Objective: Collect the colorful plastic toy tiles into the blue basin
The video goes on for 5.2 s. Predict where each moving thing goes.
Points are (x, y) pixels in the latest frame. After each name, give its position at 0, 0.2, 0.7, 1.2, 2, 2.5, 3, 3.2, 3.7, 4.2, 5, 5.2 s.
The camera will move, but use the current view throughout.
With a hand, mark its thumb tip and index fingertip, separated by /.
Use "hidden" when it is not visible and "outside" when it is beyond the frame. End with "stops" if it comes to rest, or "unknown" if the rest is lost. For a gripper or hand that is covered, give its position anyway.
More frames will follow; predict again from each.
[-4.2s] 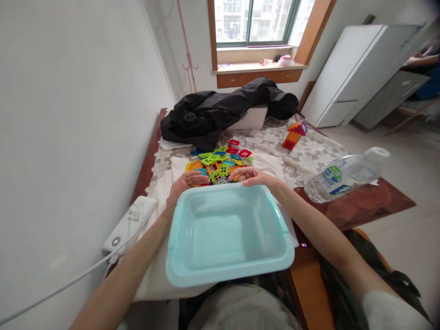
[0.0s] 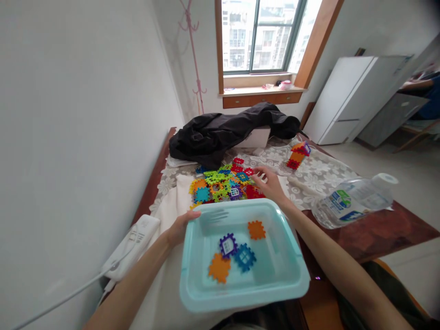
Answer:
light blue plastic basin: (242, 255) (242, 258) (246, 254) (243, 237) (242, 234) (243, 237) (243, 238) (243, 238) (243, 240) (242, 242) stops
gray ring tile: hidden (258, 180) (254, 176) (246, 177) (255, 262) (255, 262) (255, 262) (255, 262) (255, 262) (255, 262) hidden hidden
solid yellow tile: hidden hidden hidden hidden hidden (236, 190) (241, 186) (247, 181) (242, 188) (236, 261) stops
solid teal tile: hidden hidden hidden hidden hidden hidden hidden (237, 176) (230, 242) stops
purple window tile: (235, 192) (235, 192) (235, 192) (235, 192) (235, 192) (235, 192) (235, 192) (235, 192) (235, 192) (235, 192) (235, 192) (246, 195)
left hand: (200, 214)/(218, 212) (199, 215)/(217, 215) (207, 209)/(216, 203) (201, 210)/(211, 207) stops
right hand: (252, 176)/(252, 173) (251, 183)/(252, 173) (246, 177)/(249, 175) (241, 183)/(243, 178) (244, 188)/(239, 180) (234, 197)/(230, 187) (237, 194)/(232, 181) (241, 181)/(241, 174) (248, 187)/(239, 184) (268, 191)/(248, 199) (251, 184)/(248, 181) (244, 197)/(241, 185)

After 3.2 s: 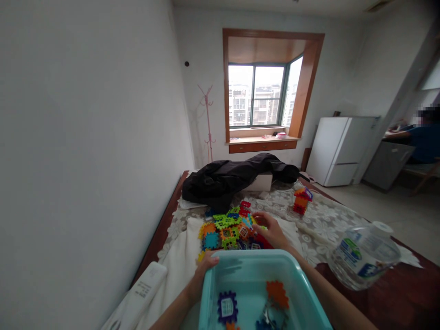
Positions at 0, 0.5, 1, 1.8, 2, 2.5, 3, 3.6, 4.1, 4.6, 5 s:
light blue plastic basin: (259, 296) (259, 299) (259, 302) (261, 306) (260, 306) (260, 307) (260, 306) (261, 310) (260, 309) (261, 305) (261, 311)
solid yellow tile: (258, 226) (254, 233) outside outside outside outside outside hidden hidden hidden hidden
solid teal tile: (248, 221) (246, 293) stops
purple window tile: (248, 239) (248, 239) (248, 239) (248, 239) (259, 241) (261, 231) (269, 223) (262, 317) stops
orange window tile: hidden hidden hidden (244, 232) (244, 232) (244, 232) (244, 232) (244, 232) (251, 227) outside outside
solid orange tile: hidden hidden hidden hidden hidden hidden hidden hidden hidden (261, 258) (256, 296)
right hand: (252, 226)/(252, 218) (260, 233)/(250, 229) (279, 237)/(261, 246) (263, 230)/(259, 226) (256, 245)/(252, 230) (259, 233)/(256, 228) (269, 224)/(265, 214) (245, 237)/(243, 222) (250, 231)/(250, 224) (289, 253)/(267, 249) (250, 242)/(251, 234)

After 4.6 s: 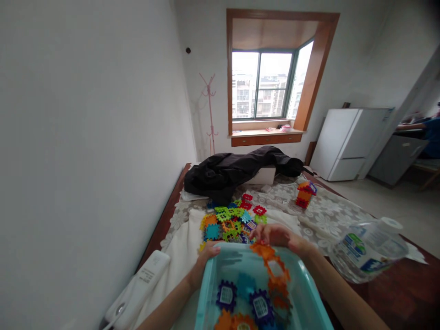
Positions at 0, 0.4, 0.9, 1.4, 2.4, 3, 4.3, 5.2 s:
solid orange tile: (261, 249) (255, 290) stops
purple window tile: hidden (252, 226) (260, 219) (258, 222) outside stops
red window tile: hidden hidden hidden hidden (274, 228) (278, 213) (285, 329) (285, 329)
red window tile: hidden hidden hidden hidden (263, 233) (263, 233) (254, 233) (261, 227)
right hand: (289, 245)/(267, 241) (250, 233)/(251, 225) (265, 216)/(260, 214) (263, 222)/(258, 215) (272, 237)/(268, 229) (268, 214)/(275, 217) (245, 241)/(242, 225) (253, 230)/(254, 228)

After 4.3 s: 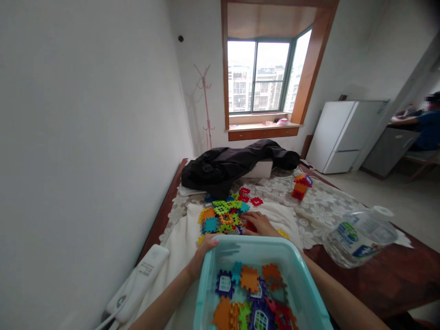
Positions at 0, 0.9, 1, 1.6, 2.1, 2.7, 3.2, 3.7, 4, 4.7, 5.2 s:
light blue plastic basin: (257, 288) (258, 288) (258, 288) (257, 286) (257, 279) (256, 282) (258, 292) (260, 302) stops
red window tile: (252, 225) (259, 219) (259, 219) (222, 296) stops
lime green window tile: hidden hidden hidden hidden (234, 198) (243, 215) (234, 316) stops
lime green window tile: hidden hidden hidden hidden hidden hidden hidden (230, 220) (234, 221) (233, 223) (274, 322)
right hand: (243, 233)/(240, 218) (250, 222)/(251, 220) (251, 223)/(253, 221) (245, 227)/(236, 222) (240, 204)/(235, 203) (242, 207)/(237, 204) (226, 233)/(223, 211) (232, 223)/(229, 217) (238, 216)/(233, 215) (230, 217)/(233, 215) (231, 230)/(231, 227)

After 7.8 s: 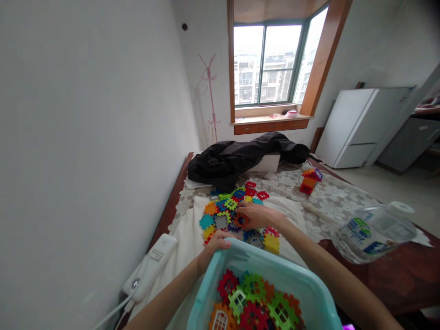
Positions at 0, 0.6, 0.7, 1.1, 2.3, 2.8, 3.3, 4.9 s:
orange and dark blue tile bunch: (242, 221) (245, 221) (246, 221) (249, 220) (246, 282) stops
purple window tile: hidden (234, 225) (234, 225) (234, 225) (234, 225) (235, 221) (235, 226) (241, 214)
right hand: (246, 230)/(236, 218) (249, 229)/(244, 219) (248, 229)/(244, 219) (250, 228)/(250, 220) (239, 232)/(238, 225) (239, 229)/(236, 219) (236, 236)/(235, 224) (241, 220)/(239, 211)

